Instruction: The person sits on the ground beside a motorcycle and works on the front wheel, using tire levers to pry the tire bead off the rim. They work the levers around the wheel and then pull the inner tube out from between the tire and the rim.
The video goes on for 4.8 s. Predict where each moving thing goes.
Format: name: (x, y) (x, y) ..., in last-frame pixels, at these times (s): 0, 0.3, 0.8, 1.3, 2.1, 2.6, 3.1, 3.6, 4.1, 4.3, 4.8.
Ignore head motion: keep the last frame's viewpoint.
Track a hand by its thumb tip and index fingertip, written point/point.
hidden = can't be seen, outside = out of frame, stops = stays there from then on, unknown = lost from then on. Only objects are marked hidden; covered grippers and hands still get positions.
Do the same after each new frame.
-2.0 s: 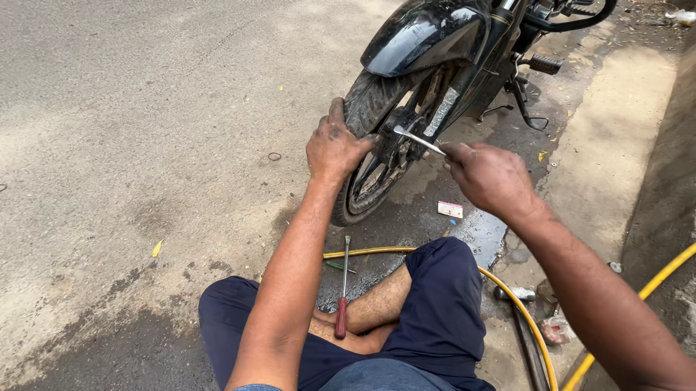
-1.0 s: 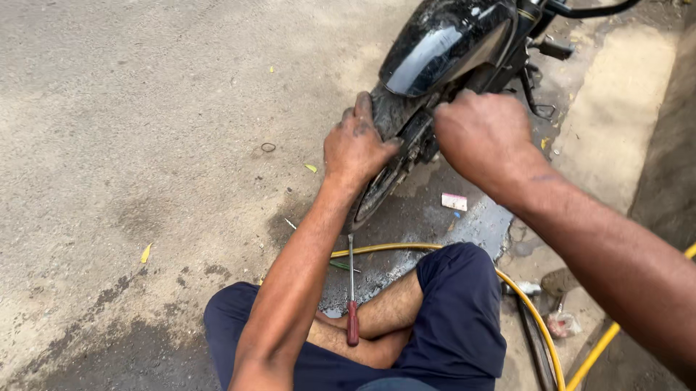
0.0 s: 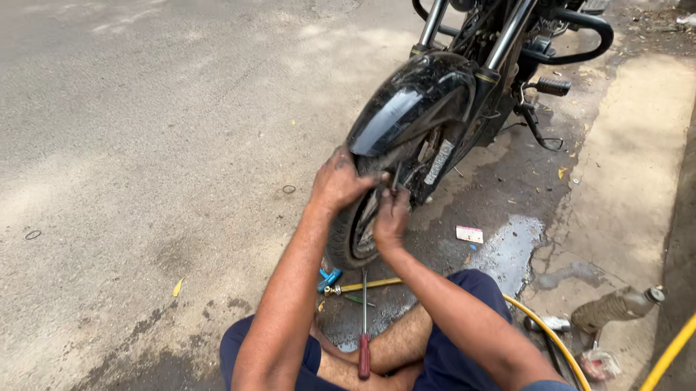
red-handled tire lever: (394, 189) (423, 169) (372, 226) (412, 189) (387, 195) (388, 208) (402, 200) (383, 224) (431, 148) (423, 158) (408, 177)
motorcycle front wheel with black tire: (386, 185) (389, 186) (387, 190) (384, 187) (382, 187) (379, 186) (386, 180) (390, 174) (390, 171) (387, 174) (383, 171)
left hand: (385, 179)/(348, 142) (363, 187)/(330, 157) (349, 183)/(330, 162) (367, 201)/(329, 167) (366, 204)/(328, 164) (363, 216)/(320, 173) (353, 204)/(313, 184) (349, 172)/(320, 155) (372, 181)/(330, 152) (371, 184)/(331, 157) (367, 193)/(323, 158)
right hand: (389, 186)/(390, 180) (412, 174)/(419, 172) (370, 225)/(366, 228) (426, 204)/(430, 192) (399, 210)/(395, 197) (388, 210)/(387, 199) (397, 206)/(402, 205) (380, 230)/(376, 229) (448, 155)/(454, 151) (428, 139)/(431, 137) (408, 178)/(404, 165)

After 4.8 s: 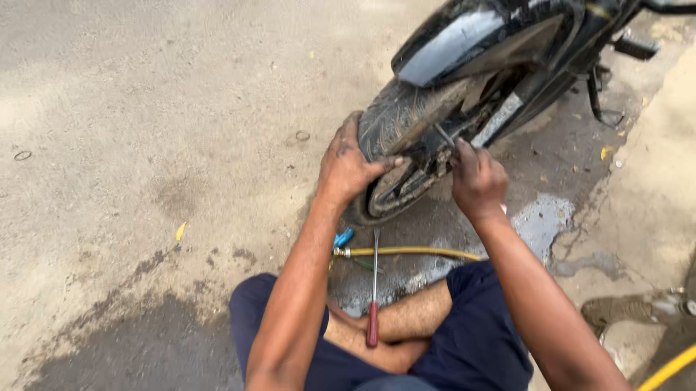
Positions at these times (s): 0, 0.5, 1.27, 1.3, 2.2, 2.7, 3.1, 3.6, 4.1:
red-handled tire lever: (452, 147) (444, 164) (450, 138) (441, 137) (473, 190) (462, 146) (448, 154) (435, 161) (460, 155)
motorcycle front wheel with black tire: (424, 136) (420, 151) (435, 149) (436, 148) (432, 155) (425, 153) (421, 149) (426, 151) (425, 153)
left hand: (401, 160)/(353, 111) (376, 191)/(337, 163) (425, 150)/(367, 121) (423, 150)/(367, 119) (412, 159)/(365, 122) (409, 168)/(367, 116) (398, 171)/(364, 120) (405, 172)/(364, 114) (395, 187)/(348, 139)
right hand: (451, 148)/(451, 132) (436, 171)/(441, 169) (456, 135)/(449, 137) (440, 143)/(431, 147) (463, 202)/(465, 199) (487, 164)/(486, 152) (439, 173)/(442, 166) (425, 166)/(436, 147) (451, 167)/(461, 164)

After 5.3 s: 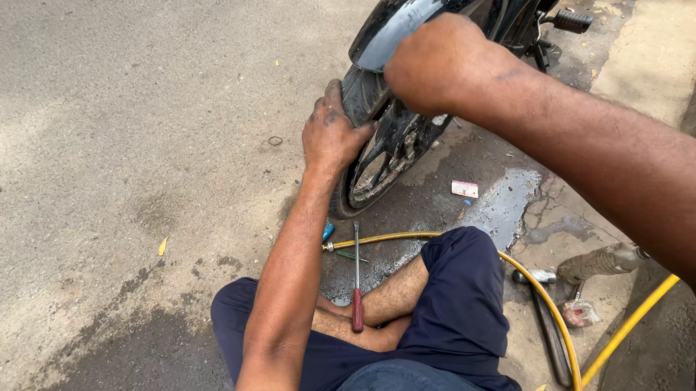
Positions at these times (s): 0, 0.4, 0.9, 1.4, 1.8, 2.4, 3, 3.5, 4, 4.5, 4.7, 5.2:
red-handled tire lever: hidden (415, 134) (377, 167) (404, 112) (438, 148) (417, 141) (386, 129) (367, 144) (421, 108) (443, 88) (408, 121) (400, 143)
motorcycle front wheel with black tire: (389, 130) (386, 127) (382, 133) (389, 115) (381, 134) (380, 139) (379, 129) (381, 135) (386, 129) (389, 123) (384, 131) (382, 140)
left hand: (375, 131)/(333, 82) (382, 138)/(330, 81) (345, 181)/(301, 158) (377, 127)/(320, 108) (360, 142)/(307, 109) (364, 151)/(322, 115) (351, 151)/(311, 106) (348, 160)/(304, 114) (357, 140)/(306, 114) (364, 120)/(309, 99) (358, 127)/(314, 112) (348, 140)/(311, 125)
right hand: (422, 86)/(426, 84) (416, 138)/(413, 124) (372, 169)/(374, 169) (398, 131)/(388, 142) (454, 166)/(458, 159) (394, 125)/(402, 124) (405, 151)/(394, 125) (360, 140)/(368, 135) (412, 117)/(423, 122) (435, 99)/(440, 99) (405, 114)/(399, 124) (405, 150)/(404, 146)

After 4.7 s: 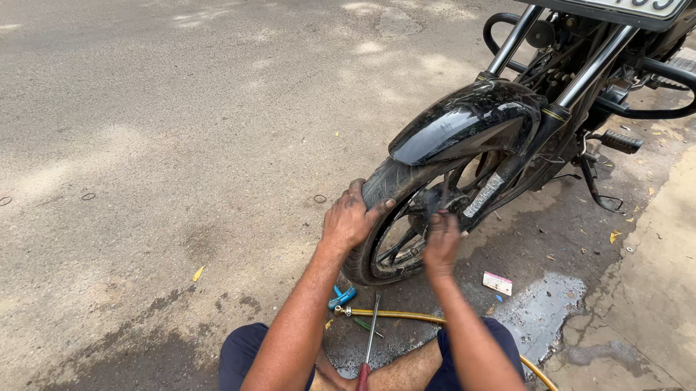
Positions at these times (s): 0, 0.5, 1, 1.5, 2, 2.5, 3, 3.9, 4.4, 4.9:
red-handled tire lever: (444, 206) (434, 225) (412, 228) (484, 218) (462, 211) (439, 203) (472, 226) (450, 213) (465, 191) (457, 182)
motorcycle front wheel with black tire: (419, 212) (416, 219) (421, 213) (426, 209) (420, 211) (423, 207) (430, 212) (430, 202) (434, 209) (434, 216)
left hand: (395, 204)/(360, 184) (385, 214)/(354, 194) (389, 207)/(360, 188) (401, 224)/(366, 185) (408, 225)/(378, 181) (398, 223)/(374, 175) (416, 228)/(392, 172) (394, 230)/(354, 199) (438, 179)/(396, 160) (434, 171)/(400, 161)
right hand: (441, 200)/(435, 207) (438, 233)/(438, 228) (411, 238)/(404, 240) (488, 232)/(505, 227) (452, 198)/(455, 198) (453, 220)/(453, 215) (468, 233)/(481, 227) (446, 221)/(454, 220) (465, 195)/(461, 193) (446, 197)/(434, 205)

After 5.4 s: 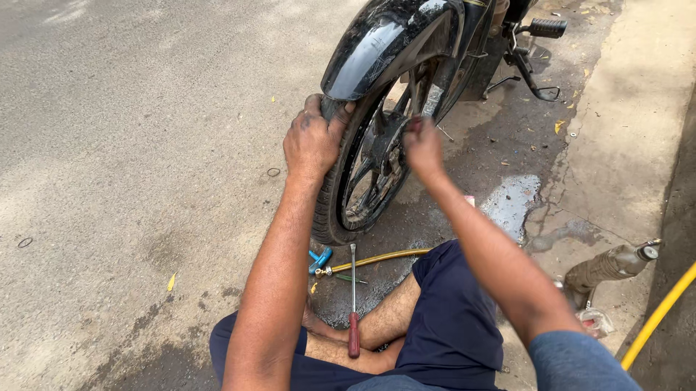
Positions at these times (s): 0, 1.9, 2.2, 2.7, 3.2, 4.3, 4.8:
red-handled tire lever: (414, 124) hidden hidden (398, 129) (365, 143) (416, 129) (350, 276)
motorcycle front wheel with black tire: (372, 152) (365, 147) (362, 154) (360, 152) (358, 156) (356, 174) (361, 171)
left hand: (352, 105)/(321, 107) (361, 140)/(315, 97) (358, 141)/(314, 88) (347, 129)/(307, 82) (332, 132)/(304, 92) (330, 157)/(309, 140) (316, 190)/(284, 166)
right hand: (411, 120)/(413, 108) (388, 107)/(381, 103) (411, 116)/(415, 114) (394, 133)/(400, 121) (356, 128)/(362, 128) (411, 142)/(418, 137) (356, 292)/(357, 281)

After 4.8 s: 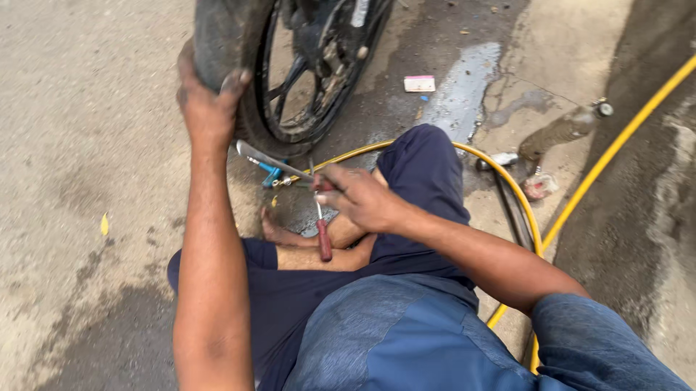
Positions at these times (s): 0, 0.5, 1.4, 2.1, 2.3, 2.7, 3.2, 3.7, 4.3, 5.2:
red-handled tire lever: (308, 178) (331, 109) outside hidden hidden hidden (311, 6) outside (345, 131) outside
motorcycle front wheel with black tire: (299, 49) (304, 51) (309, 22) (304, 11) (299, 12) (290, 11) (278, 19) (287, 40) (295, 31) (296, 14)
left hand: (247, 80)/(194, 50) (227, 49)/(231, 51) (291, 22)/outside (297, 12)/outside (291, 16)/outside outside (248, 11)/outside (251, 43)/outside (259, 83)/(195, 56) (284, 44)/(205, 0)
right hand: (318, 193)/(317, 181) outside outside outside outside outside (301, 13)/(309, 2) (352, 21)/(357, 9) (346, 140)/(348, 133) outside

